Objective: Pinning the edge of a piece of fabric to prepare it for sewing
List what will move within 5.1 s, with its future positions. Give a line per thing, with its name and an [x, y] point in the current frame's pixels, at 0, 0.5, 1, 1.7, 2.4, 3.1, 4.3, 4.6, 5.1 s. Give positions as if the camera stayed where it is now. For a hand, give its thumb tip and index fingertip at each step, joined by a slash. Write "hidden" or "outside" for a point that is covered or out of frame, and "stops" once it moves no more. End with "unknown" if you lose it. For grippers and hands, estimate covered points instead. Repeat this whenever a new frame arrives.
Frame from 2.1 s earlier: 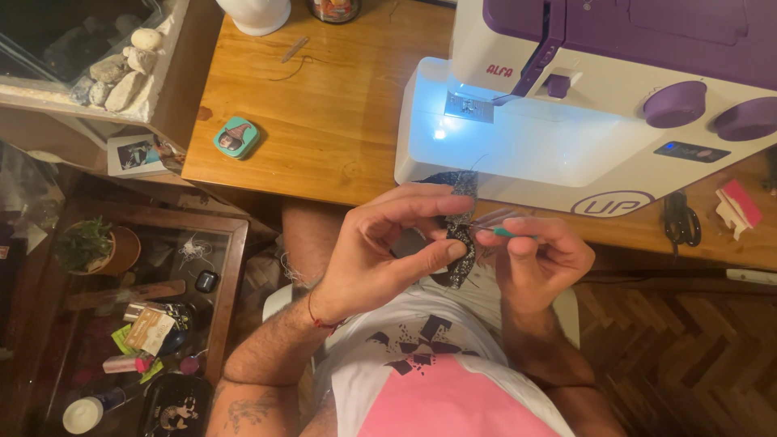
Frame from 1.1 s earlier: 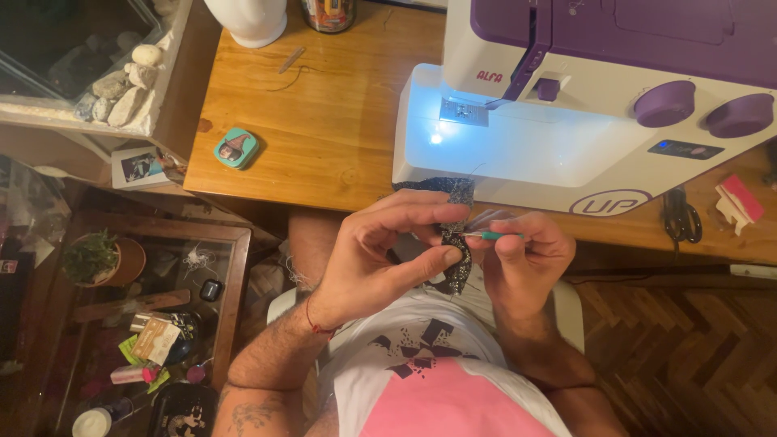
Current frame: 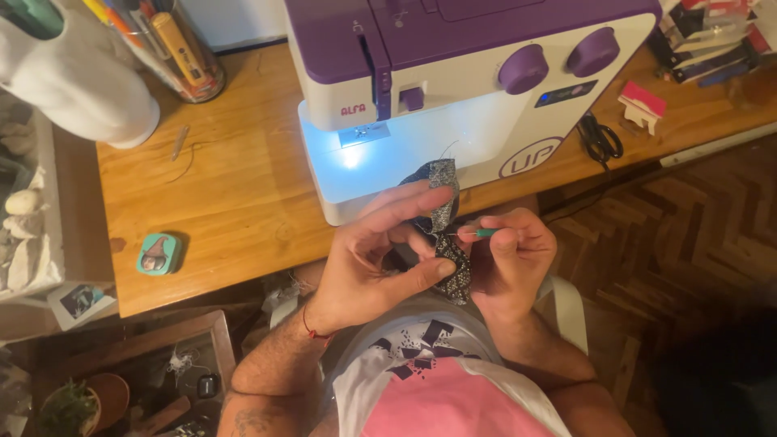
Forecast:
black and white patterned fabric piece: [446, 233] [451, 234] [452, 235] [455, 237] [442, 222] [414, 241] [352, 229] [356, 225] [376, 215]
teal-handled seam ripper: [482, 233] [482, 232] [482, 234] [467, 243] [467, 222] [428, 234] [388, 206] [400, 198] [417, 199]
left hand: [449, 272]/[441, 193] [454, 274]/[447, 195] [456, 278]/[450, 201] [461, 280]/[456, 198] [445, 244]/[447, 193] [410, 252]/[408, 236] [379, 252]/[330, 196] [386, 249]/[343, 188] [402, 245]/[362, 181]
right hand: [506, 235]/[484, 228] [506, 231]/[486, 229] [504, 229]/[486, 229] [488, 244]/[473, 237] [483, 208]/[466, 214] [422, 209]/[428, 221] [392, 202]/[395, 199] [408, 195]/[409, 194] [424, 195]/[427, 194]

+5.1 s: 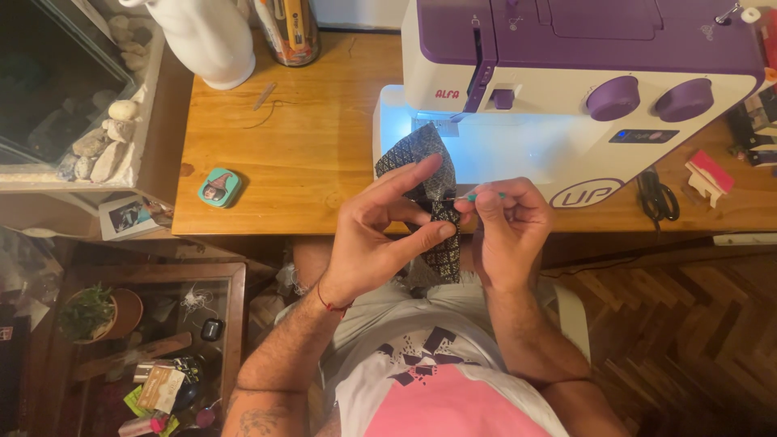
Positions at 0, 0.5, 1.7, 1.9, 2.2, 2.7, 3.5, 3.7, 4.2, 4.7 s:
black and white patterned fabric piece: [435, 197] [435, 198] [433, 189] [434, 189] [432, 191] [446, 204] [451, 208] [441, 206] [435, 208] [432, 208]
teal-handled seam ripper: [471, 198] [470, 203] [471, 205] [469, 205] [451, 212] [480, 191] [462, 168] [475, 169] [475, 213] [473, 214]
left hand: [450, 232]/[431, 162] [451, 235]/[433, 164] [450, 247]/[428, 149] [450, 248]/[425, 151] [453, 247]/[431, 152] [456, 256]/[447, 160] [447, 255]/[445, 167] [448, 247]/[432, 153] [449, 240]/[428, 146] [448, 242]/[425, 148]
right hand: [480, 194]/[481, 196] [475, 198]/[480, 197] [485, 205]/[482, 203] [482, 204]/[480, 204] [457, 214]/[454, 208] [502, 165]/[476, 183] [478, 149]/[458, 173] [500, 148]/[474, 163] [493, 209]/[483, 211] [490, 210]/[480, 210]

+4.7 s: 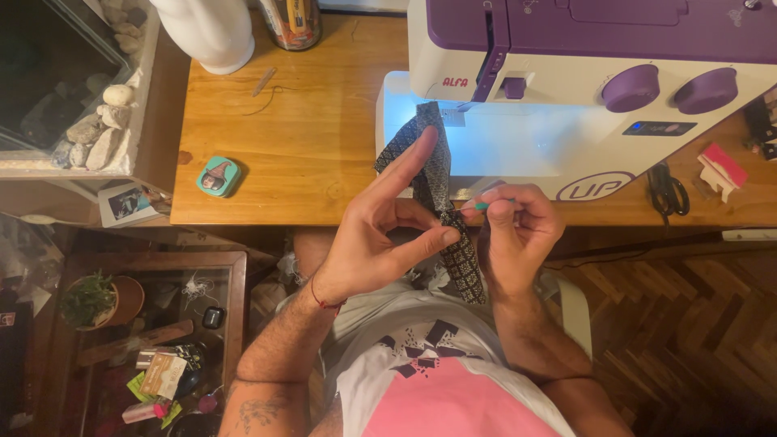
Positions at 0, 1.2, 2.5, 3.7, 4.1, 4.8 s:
black and white patterned fabric piece: [438, 200] [440, 202] [438, 198] [449, 203] [477, 200] [440, 190]
teal-handled seam ripper: [480, 206] [478, 213] [479, 213] [486, 199] [500, 179] hidden
left hand: [454, 237]/[431, 138] [454, 242]/[431, 140] [454, 246]/[427, 137] [440, 243]/[459, 151] [477, 237]/[431, 206] [425, 178]/[419, 182]
right hand: [498, 203]/[487, 202] [497, 210]/[486, 208] [496, 211]/[487, 209] [509, 166]/[487, 195] [530, 149]/[497, 175] [470, 145]/[476, 161]

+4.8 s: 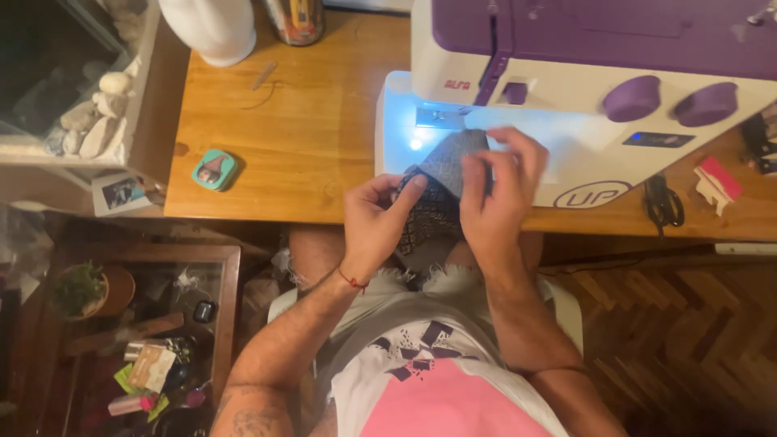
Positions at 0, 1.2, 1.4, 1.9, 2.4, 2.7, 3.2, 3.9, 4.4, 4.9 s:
black and white patterned fabric piece: [439, 194] [423, 177] [424, 172] [422, 173] [418, 171] [416, 171] [415, 169] [406, 177] [403, 183] [405, 186]
teal-handled seam ripper: hidden [439, 188] [435, 194] [429, 193] [423, 185] [422, 193] [411, 182] [415, 160] [403, 157] [397, 169]
left hand: [425, 181]/[418, 185] [392, 186]/[396, 191] [389, 185]/[391, 195] [387, 185]/[391, 196] [381, 185]/[387, 196] [379, 183]/[385, 193] [378, 187]/[383, 198] [378, 176]/[384, 176] [392, 182]/[391, 181] [375, 177]/[380, 185]
right hand: [471, 150]/[477, 167] [408, 181]/[420, 185] [408, 183]/[418, 191] [408, 182]/[415, 190] [404, 173]/[412, 178] [403, 181]/[411, 188] [392, 170]/[398, 176] [408, 163]/[414, 161] [397, 160]/[396, 152] [401, 172]/[398, 170]

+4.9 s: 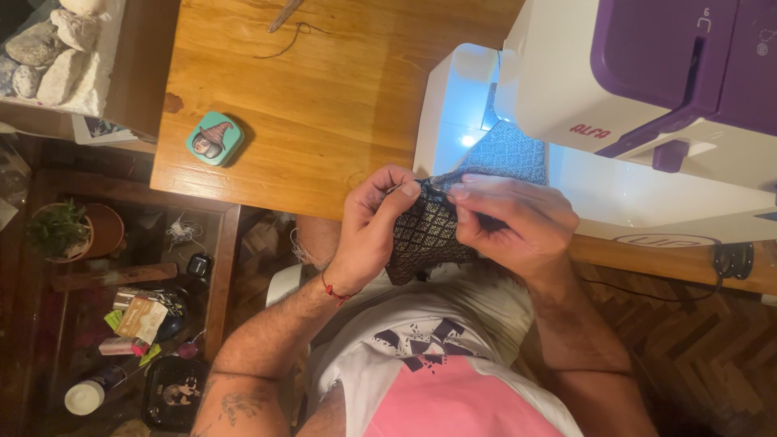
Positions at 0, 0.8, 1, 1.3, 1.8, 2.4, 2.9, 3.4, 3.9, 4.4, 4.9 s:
teal-handled seam ripper: [449, 194] [450, 194] [449, 193] [447, 189] [446, 183] [446, 185] [443, 178] [450, 185] [445, 183] [442, 182] [437, 176]
left hand: [414, 185]/[418, 196] [414, 188]/[418, 197] [414, 190]/[418, 197] [415, 192]/[419, 197] [397, 182]/[401, 189] [398, 183]/[401, 190] [411, 186]/[411, 191] [419, 174]/[419, 187] stops
right hand: [454, 198]/[450, 195] [460, 196]/[455, 193] [460, 196]/[455, 193] [452, 193]/[448, 188] [451, 189]/[447, 179] [452, 190]/[445, 184] [446, 178]/[444, 172] [456, 184]/[453, 179] [452, 188]/[447, 182] [450, 186]/[442, 172] [448, 178]/[440, 169]

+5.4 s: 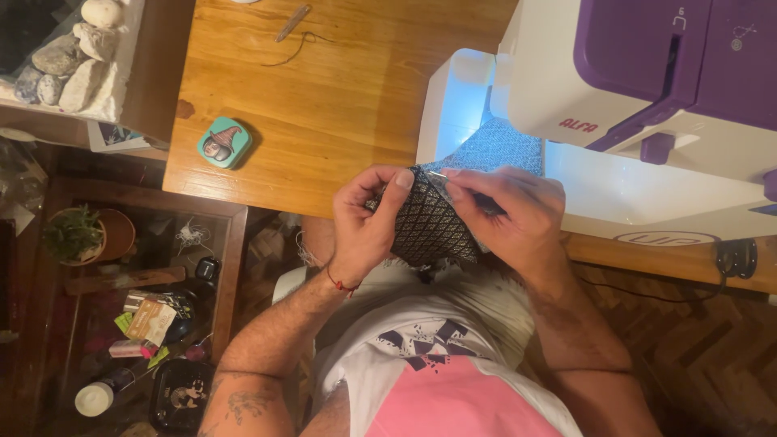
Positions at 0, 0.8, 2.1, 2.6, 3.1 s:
left hand: [410, 174]/[414, 183] [415, 181]/[420, 186] [421, 182]/[423, 201] [420, 182]/[418, 205] [420, 185]/[420, 208]
right hand: [453, 179]/[445, 171] [440, 178]/[431, 169] [453, 186]/[453, 174] [453, 203]/[451, 200] [455, 201]/[453, 201]

